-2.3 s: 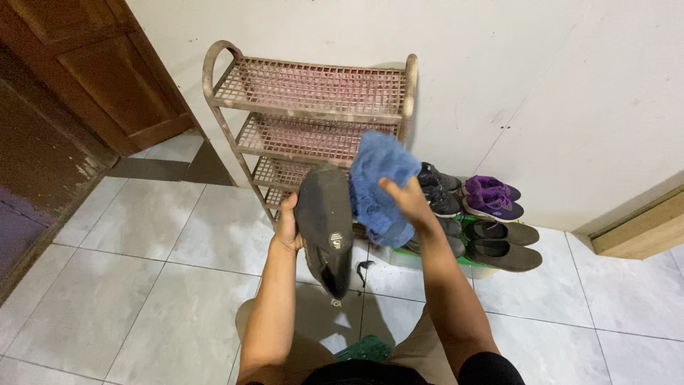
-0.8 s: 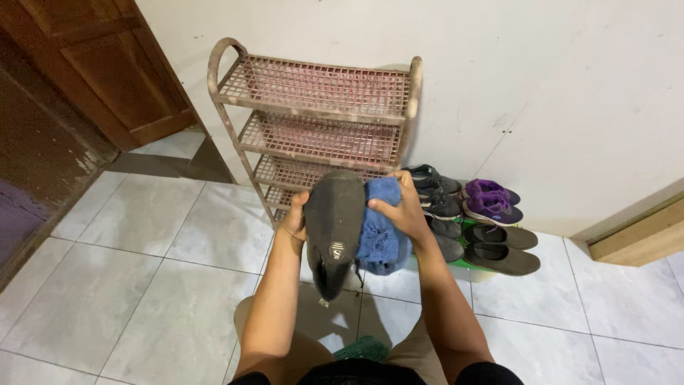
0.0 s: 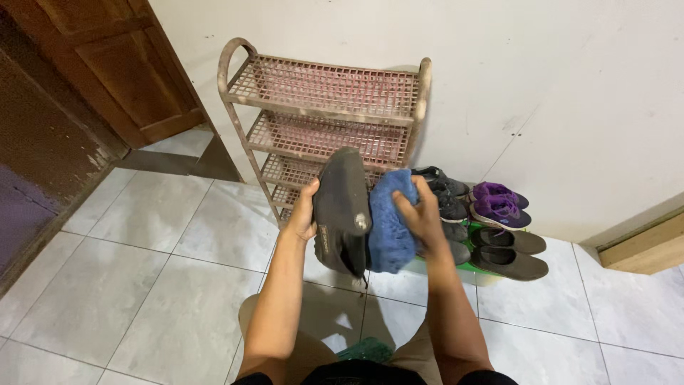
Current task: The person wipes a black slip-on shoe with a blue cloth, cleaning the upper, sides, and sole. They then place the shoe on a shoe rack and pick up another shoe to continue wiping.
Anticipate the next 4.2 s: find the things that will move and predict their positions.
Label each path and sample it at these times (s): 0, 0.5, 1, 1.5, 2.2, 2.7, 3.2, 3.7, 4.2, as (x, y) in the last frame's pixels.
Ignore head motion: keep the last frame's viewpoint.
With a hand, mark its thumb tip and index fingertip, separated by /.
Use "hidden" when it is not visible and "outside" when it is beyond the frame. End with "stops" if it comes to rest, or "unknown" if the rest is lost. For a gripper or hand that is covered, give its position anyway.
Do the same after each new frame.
black slip-on shoe: (342, 212) (348, 199) (348, 196) (350, 196) stops
blue cloth: (391, 221) (392, 211) (377, 205) (372, 200) (392, 204) (379, 198) (385, 198) (400, 243) (387, 201)
left hand: (317, 178)/(340, 174) (341, 176)/(338, 157) (345, 177)/(336, 159) (347, 176)/(336, 157) (343, 175)/(347, 160) (343, 175)/(346, 159) (341, 172)/(346, 156) (334, 170)/(339, 153) (341, 169)/(346, 154)
right hand: (395, 193)/(397, 183) (386, 179)/(392, 162) (366, 176)/(380, 162) (343, 226)/(381, 164) (403, 180)/(392, 158) (361, 201)/(383, 173) (375, 186)/(384, 152) (384, 235)/(375, 202) (377, 189)/(379, 153)

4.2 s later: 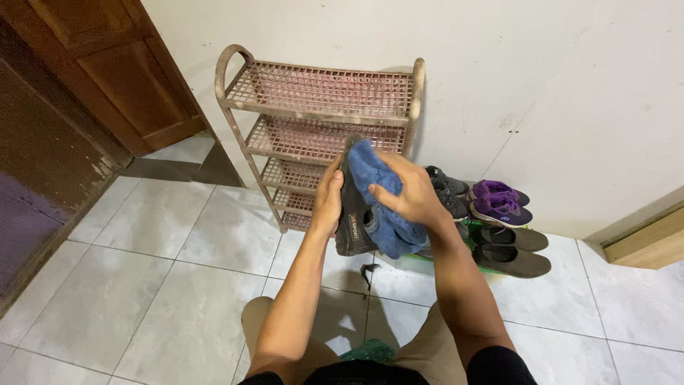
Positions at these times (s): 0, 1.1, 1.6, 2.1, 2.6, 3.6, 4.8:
black slip-on shoe: (352, 201) (345, 193) (349, 185) (350, 180) (356, 181) (356, 186) (354, 199)
blue cloth: (384, 201) (380, 217) (382, 246) (382, 235) (404, 202) (394, 201) (388, 219)
left hand: (338, 172)/(343, 156) (335, 171)/(330, 155) (326, 166)/(341, 164) (340, 184)/(350, 178) (347, 187)/(345, 168) (351, 191)/(343, 165) (351, 196)/(343, 175)
right hand: (374, 190)/(374, 154) (365, 215)/(359, 179) (367, 239)/(356, 207) (372, 225)/(366, 195) (396, 178)/(396, 148) (385, 189)/(385, 157) (376, 213)/(369, 183)

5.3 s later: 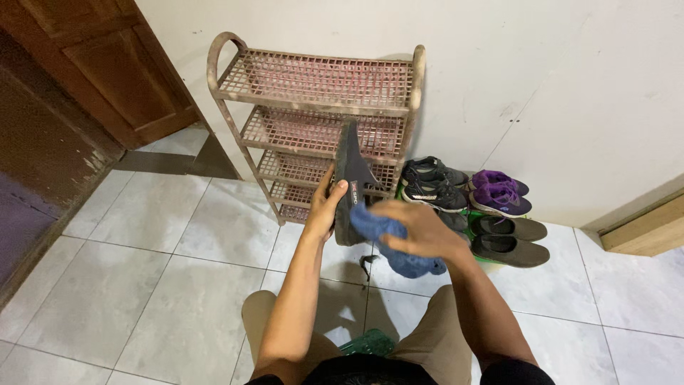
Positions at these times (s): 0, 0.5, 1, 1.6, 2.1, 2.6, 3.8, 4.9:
black slip-on shoe: (351, 183) (346, 172) (347, 174) (336, 157) (322, 145) (319, 154) (319, 152) (343, 173)
blue cloth: (398, 241) (377, 225) (383, 238) (391, 232) (363, 216) (389, 238) (363, 224) (395, 220)
left hand: (345, 183)/(335, 163) (340, 170)/(329, 154) (338, 172)/(347, 172) (336, 176)/(336, 166) (332, 169)/(320, 159) (322, 167)/(318, 159) (334, 167)/(317, 159) (329, 162)/(355, 171)
right hand: (384, 239)/(370, 209) (370, 231)/(358, 201) (376, 249)/(360, 223) (385, 232)/(380, 204) (358, 208)/(359, 176) (378, 220)/(381, 193) (357, 217)/(363, 190) (397, 202)/(387, 172)

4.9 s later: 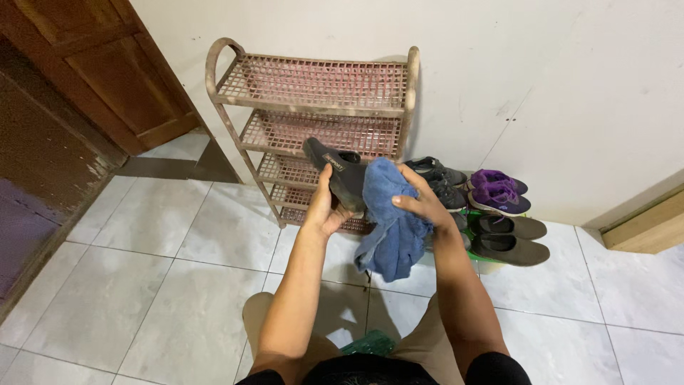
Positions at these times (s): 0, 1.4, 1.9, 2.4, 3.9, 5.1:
black slip-on shoe: (341, 174) (355, 182) (359, 179) (354, 176) (352, 175) (350, 166)
blue cloth: (392, 219) (395, 206) (403, 203) (393, 203) (399, 214) (388, 243)
left hand: (326, 164)/(353, 172) (363, 203)/(342, 161) (362, 204)/(340, 164) (359, 200)/(337, 161) (350, 195)/(330, 156) (339, 175)/(319, 148)
right hand: (394, 201)/(384, 173) (385, 195)/(383, 159) (398, 178)/(398, 152) (388, 184)/(388, 154) (397, 204)/(391, 173) (377, 229)/(364, 210)

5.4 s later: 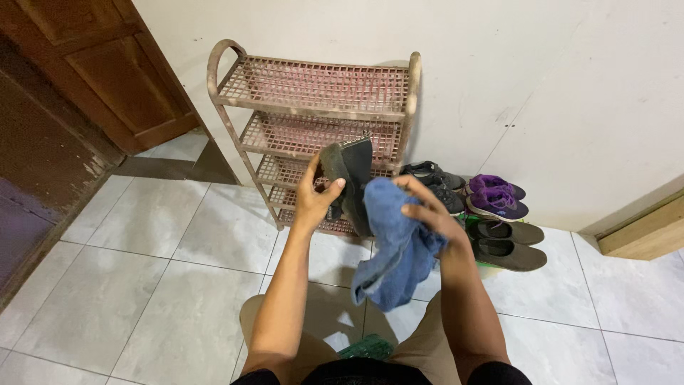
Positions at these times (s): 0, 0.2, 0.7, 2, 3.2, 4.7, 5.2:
black slip-on shoe: (352, 180) (356, 187) (353, 186) (359, 204) (351, 178) (347, 183) (346, 189)
blue cloth: (397, 243) (398, 211) (386, 227) (415, 195) (396, 224) (392, 235) (388, 217)
left hand: (342, 182)/(324, 152) (347, 186)/(329, 155) (346, 184)/(330, 155) (367, 205)/(343, 157) (337, 172)/(329, 154) (337, 177)/(323, 155) (338, 182)/(325, 157)
right hand: (403, 212)/(389, 187) (397, 191)/(393, 160) (376, 229)/(368, 197) (378, 186)/(372, 159) (368, 226)/(358, 203) (381, 213)/(381, 187) (374, 197)/(374, 172)

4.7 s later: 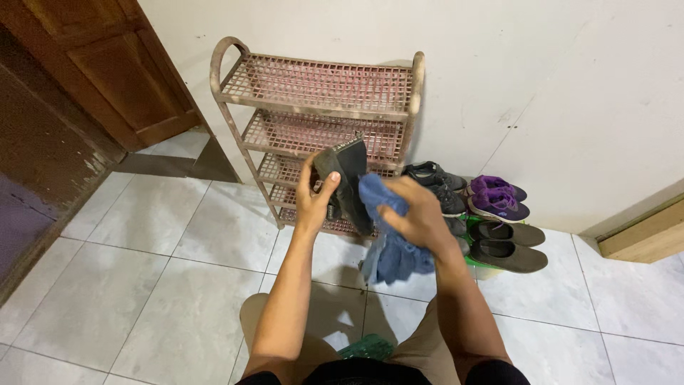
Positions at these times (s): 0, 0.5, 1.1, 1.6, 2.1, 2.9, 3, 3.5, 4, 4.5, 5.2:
black slip-on shoe: (346, 181) (346, 186) (352, 189) (344, 183) (348, 178) (349, 182) (347, 181) (343, 169) (343, 167) (337, 170) (331, 163)
blue cloth: (392, 232) (388, 214) (389, 205) (408, 242) (383, 238) (389, 210) (390, 214) (402, 247) (384, 231) (402, 227) (389, 254)
left hand: (336, 175)/(322, 152) (337, 179)/(324, 155) (350, 180)/(335, 154) (330, 171)/(319, 151) (333, 167)/(324, 150) (352, 194)/(342, 180) (351, 190)/(340, 178) (344, 179)/(333, 165) (342, 178)/(331, 165) (334, 177)/(326, 165) (326, 173)/(319, 164)
right hand: (381, 211)/(381, 184) (374, 195)/(373, 169) (377, 185)/(380, 158) (392, 221)/(384, 199) (378, 214)/(366, 197) (372, 198)/(374, 173) (369, 206)/(368, 179) (381, 233)/(377, 208) (369, 228)/(365, 205) (390, 219)/(387, 193) (378, 249)/(368, 227)

